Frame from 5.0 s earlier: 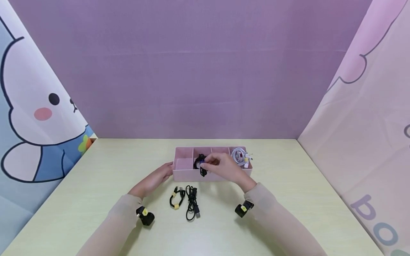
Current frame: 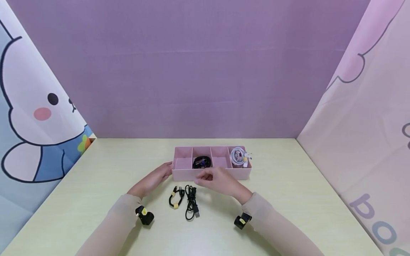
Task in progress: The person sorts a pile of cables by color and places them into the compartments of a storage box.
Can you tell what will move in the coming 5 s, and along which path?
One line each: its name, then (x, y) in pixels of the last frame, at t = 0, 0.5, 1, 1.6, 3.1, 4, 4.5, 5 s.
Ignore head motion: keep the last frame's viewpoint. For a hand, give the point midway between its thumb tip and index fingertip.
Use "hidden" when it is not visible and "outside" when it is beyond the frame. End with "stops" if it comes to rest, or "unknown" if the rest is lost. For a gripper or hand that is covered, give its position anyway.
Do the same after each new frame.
bundled black USB cable: (191, 201) (191, 201) (191, 201) (193, 201) (194, 200) (196, 195) (196, 191) (197, 186)
right hand: (195, 181) (195, 189) (194, 196) (196, 201) (195, 201) (194, 198) (195, 193) (196, 186)

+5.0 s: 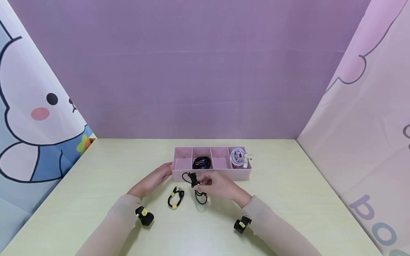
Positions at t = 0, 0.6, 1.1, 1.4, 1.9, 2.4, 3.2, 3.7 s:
bundled black USB cable: (196, 187) (197, 184) (198, 180) (198, 177) (200, 173) (201, 171) (202, 165) (202, 160)
right hand: (195, 187) (195, 184) (196, 180) (197, 177) (198, 174) (199, 172) (201, 166) (200, 161)

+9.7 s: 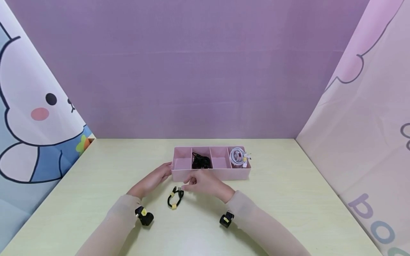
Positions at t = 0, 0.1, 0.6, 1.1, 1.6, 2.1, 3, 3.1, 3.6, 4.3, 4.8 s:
black cable with yellow ties: (175, 198) (175, 198) (175, 198) (175, 198) (175, 198) (176, 199) (178, 199) (179, 199) (181, 198) (182, 196) (183, 192)
right hand: (182, 187) (181, 188) (181, 192) (180, 194) (179, 198) (179, 198) (180, 196) (180, 196) (181, 193) (182, 190) (183, 186)

